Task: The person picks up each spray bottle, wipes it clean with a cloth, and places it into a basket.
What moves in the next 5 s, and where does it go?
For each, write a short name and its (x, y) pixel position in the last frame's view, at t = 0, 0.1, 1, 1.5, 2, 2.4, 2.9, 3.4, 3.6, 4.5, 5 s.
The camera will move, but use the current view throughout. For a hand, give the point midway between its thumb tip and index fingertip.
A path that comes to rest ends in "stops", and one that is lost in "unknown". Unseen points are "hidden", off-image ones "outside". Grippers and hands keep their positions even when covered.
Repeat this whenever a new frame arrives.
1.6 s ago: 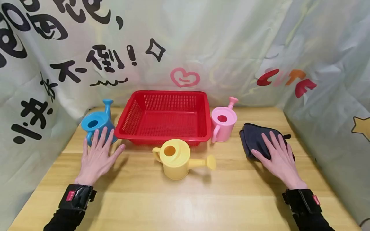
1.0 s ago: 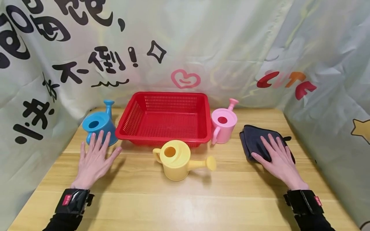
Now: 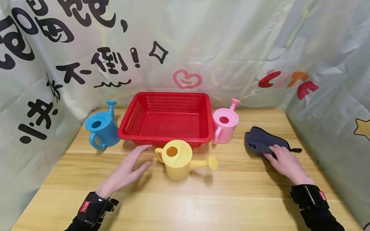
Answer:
yellow watering can: (178, 161) (178, 161) (177, 171) (185, 157) (201, 141) (191, 131) (187, 124) (194, 133) (188, 126) (195, 133) (188, 126)
dark gray cloth: (265, 141) (267, 143) (270, 153) (289, 144) (227, 133) (210, 123) (211, 122) (215, 125) (208, 122) (217, 127) (210, 122)
left hand: (153, 155) (157, 158) (169, 165) (171, 146) (190, 130) (190, 130) (194, 135) (192, 145) (191, 136) (194, 148) (195, 140)
right hand: (270, 154) (268, 155) (279, 147) (309, 147) (226, 134) (205, 135) (197, 141) (215, 130) (202, 139) (216, 128) (200, 140)

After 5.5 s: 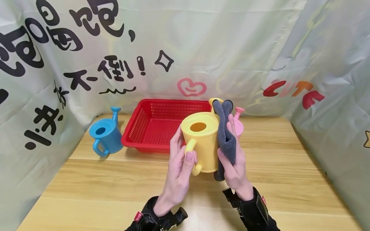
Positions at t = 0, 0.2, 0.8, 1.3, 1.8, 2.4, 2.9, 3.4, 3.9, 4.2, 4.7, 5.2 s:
yellow watering can: (201, 142) (197, 142) (194, 136) (199, 142) (193, 135) (198, 141) (193, 135) (200, 142) (192, 134) (193, 135) (201, 142) (194, 136)
dark gray cloth: (226, 137) (218, 133) (216, 133) (220, 136) (216, 133) (219, 135) (216, 133) (221, 138) (217, 135) (215, 134) (223, 139) (217, 136)
left hand: (198, 158) (196, 156) (199, 152) (198, 156) (198, 148) (196, 157) (198, 150) (197, 157) (196, 149) (197, 153) (198, 159) (194, 156)
right hand: (225, 137) (216, 144) (209, 148) (218, 141) (204, 152) (216, 144) (207, 152) (219, 142) (202, 155) (208, 149) (223, 139) (208, 152)

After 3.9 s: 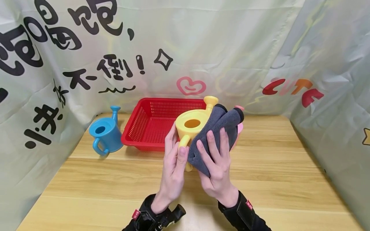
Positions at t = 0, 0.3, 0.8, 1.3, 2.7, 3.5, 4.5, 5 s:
yellow watering can: (191, 132) (192, 133) (200, 141) (193, 135) (196, 138) (189, 135) (191, 140) (192, 141)
dark gray cloth: (216, 133) (214, 132) (222, 137) (216, 135) (217, 139) (214, 142) (221, 159) (219, 163)
left hand: (195, 147) (196, 151) (197, 157) (193, 154) (187, 154) (170, 134) (165, 132) (168, 131)
right hand: (201, 153) (207, 148) (222, 138) (207, 150) (218, 141) (214, 144) (222, 137) (219, 139)

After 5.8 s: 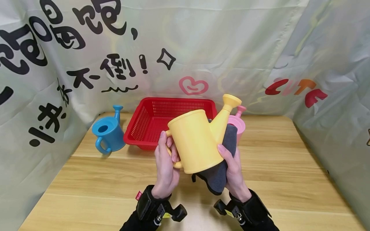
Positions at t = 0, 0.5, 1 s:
yellow watering can: (197, 141) (194, 142) (189, 145)
right hand: (220, 142) (216, 144) (214, 147)

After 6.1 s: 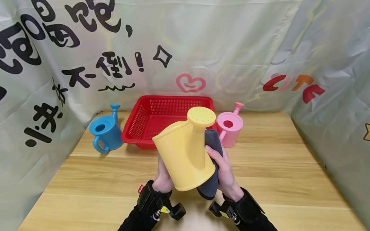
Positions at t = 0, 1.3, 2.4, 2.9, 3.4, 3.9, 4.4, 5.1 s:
dark gray cloth: (214, 169) (216, 169) (218, 165) (220, 160) (217, 163) (217, 164) (219, 162) (225, 159)
right hand: (206, 143) (208, 143) (212, 140) (217, 137) (212, 140) (211, 139) (217, 140) (228, 138)

